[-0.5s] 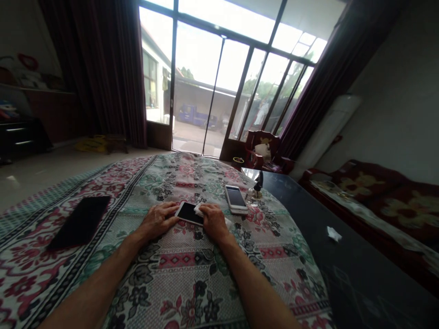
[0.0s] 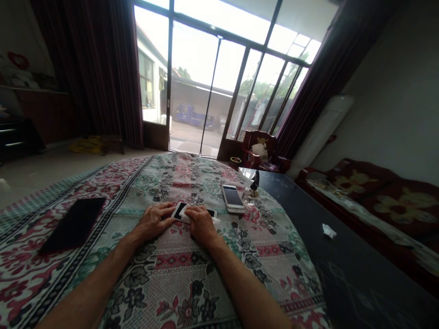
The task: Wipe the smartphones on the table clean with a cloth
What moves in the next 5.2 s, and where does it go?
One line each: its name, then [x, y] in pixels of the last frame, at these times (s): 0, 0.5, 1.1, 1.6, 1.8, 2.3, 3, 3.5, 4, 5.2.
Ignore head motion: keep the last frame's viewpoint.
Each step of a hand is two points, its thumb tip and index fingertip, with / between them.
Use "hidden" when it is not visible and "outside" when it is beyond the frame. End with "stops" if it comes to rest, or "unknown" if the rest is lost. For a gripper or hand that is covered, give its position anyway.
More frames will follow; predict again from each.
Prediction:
small white wiping cloth: [186, 213] [178, 219] [173, 232] [206, 211] [200, 210] [180, 216] [179, 206] [174, 214] [175, 220] [206, 218]
right hand: [190, 217]/[181, 215] [185, 222]/[175, 220] [185, 226]/[171, 229] [212, 210]/[204, 209] [206, 213]/[198, 212] [186, 221]/[176, 220] [186, 207]/[178, 208] [180, 216]/[170, 217] [184, 222]/[173, 223] [214, 223]/[204, 219]

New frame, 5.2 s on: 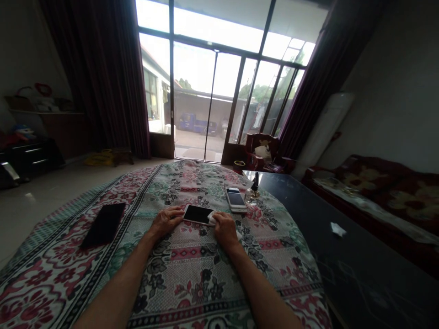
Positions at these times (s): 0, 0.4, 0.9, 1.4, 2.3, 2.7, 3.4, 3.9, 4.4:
small white wiping cloth: [212, 218] [218, 217] [217, 212] [188, 217] [214, 208] [187, 219] [209, 212] [195, 215] [189, 218]
left hand: [184, 217]/[184, 214] [183, 217]/[186, 214] [183, 221]/[181, 220] [185, 227]/[183, 212] stops
right hand: [219, 221]/[210, 218] [225, 220]/[217, 215] [222, 214]/[214, 208] [188, 222]/[186, 219] [217, 210]/[210, 206] [188, 224]/[184, 219] [213, 213]/[208, 211] [197, 219]/[194, 218] [192, 222]/[188, 220]

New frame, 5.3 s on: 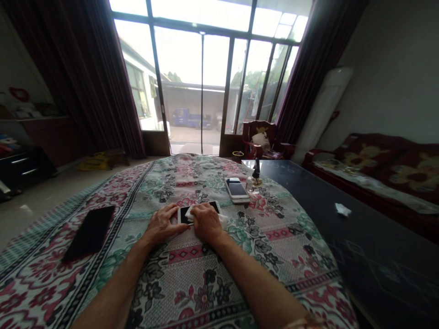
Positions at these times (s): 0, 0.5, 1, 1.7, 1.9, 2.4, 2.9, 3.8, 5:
small white wiping cloth: [189, 214] [180, 217] [188, 213] [183, 222] [182, 221] [212, 208] [182, 214] [204, 207] [186, 218]
right hand: [194, 216]/[190, 217] [184, 224]/[178, 222] [191, 213]/[185, 213] [187, 220]/[178, 222] [188, 224]/[178, 222] [218, 210]/[208, 207] [187, 222]/[180, 219] [208, 209]/[204, 209] [189, 224]/[185, 223]

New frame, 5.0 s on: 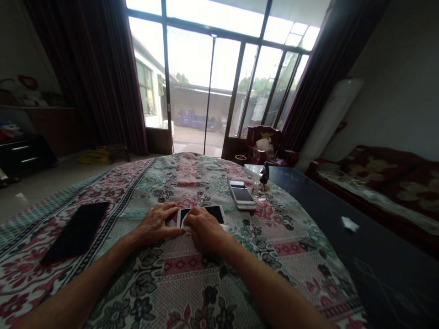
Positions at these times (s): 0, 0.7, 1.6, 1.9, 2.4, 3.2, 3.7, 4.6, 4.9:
small white wiping cloth: [186, 222] [179, 218] [184, 220] [223, 209] [188, 221] [182, 224] [190, 222] [196, 216] [201, 213]
right hand: [189, 229]/[184, 228] [185, 223]/[181, 223] [188, 226]/[185, 225] [225, 209]/[220, 209] [196, 224]/[187, 229] [191, 230]/[184, 236] [199, 225]/[190, 228] [200, 217]/[195, 219] [206, 213]/[201, 214]

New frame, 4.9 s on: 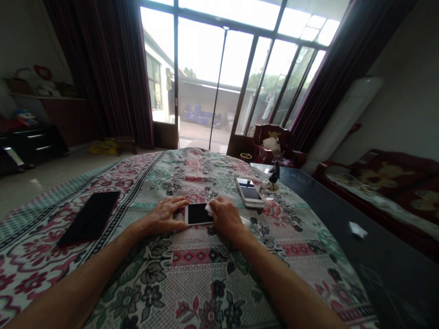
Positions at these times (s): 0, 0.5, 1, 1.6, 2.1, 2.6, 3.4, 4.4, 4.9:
white smartphone with black screen: [205, 213] [205, 212] [208, 211] [207, 212] [207, 212] [193, 213] [202, 207] [196, 200] [191, 199]
small white wiping cloth: [209, 208] [218, 203] [195, 209] [200, 210] [222, 201] [214, 204] [215, 202] [207, 200] [203, 202]
left hand: [186, 225]/[189, 204] [186, 225]/[190, 205] [185, 225]/[189, 205] [185, 225]/[189, 205] [191, 224]/[196, 202] [185, 222]/[187, 199] [189, 216]/[195, 197] [187, 208]/[188, 191] [185, 208]/[186, 192]
right hand: [214, 209]/[209, 209] [221, 206]/[217, 209] [203, 214]/[195, 214] [207, 215]/[203, 217] [228, 203]/[221, 201] [220, 207]/[214, 207] [221, 205]/[212, 203] [209, 202]/[200, 197] [208, 204]/[198, 200]

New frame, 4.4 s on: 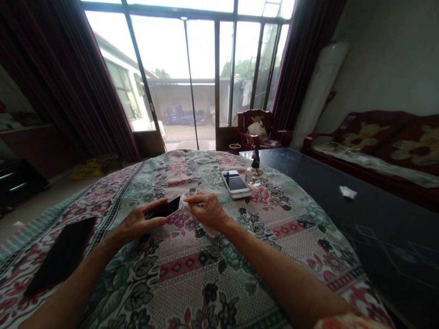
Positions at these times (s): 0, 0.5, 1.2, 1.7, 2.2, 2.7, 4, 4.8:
white smartphone with black screen: [163, 210] [157, 211] [164, 213] [168, 229] [168, 229] [168, 229] [175, 223] [175, 224]
small white wiping cloth: [189, 203] [185, 207] [188, 212] [185, 210] [180, 208] [169, 230] [194, 205] [197, 206]
left hand: [167, 217]/[169, 199] [166, 217]/[167, 199] [174, 220]/[172, 202] [156, 216]/[160, 203] [162, 216]/[164, 208] [158, 218]/[163, 208] [175, 230]/[181, 209] [180, 240]/[192, 211]
right hand: [191, 205]/[180, 203] [190, 208]/[179, 205] [195, 211]/[184, 211] [192, 212]/[185, 217] [186, 207]/[176, 212] [179, 229]/[165, 237] [203, 202]/[190, 203] [202, 205]/[198, 208]

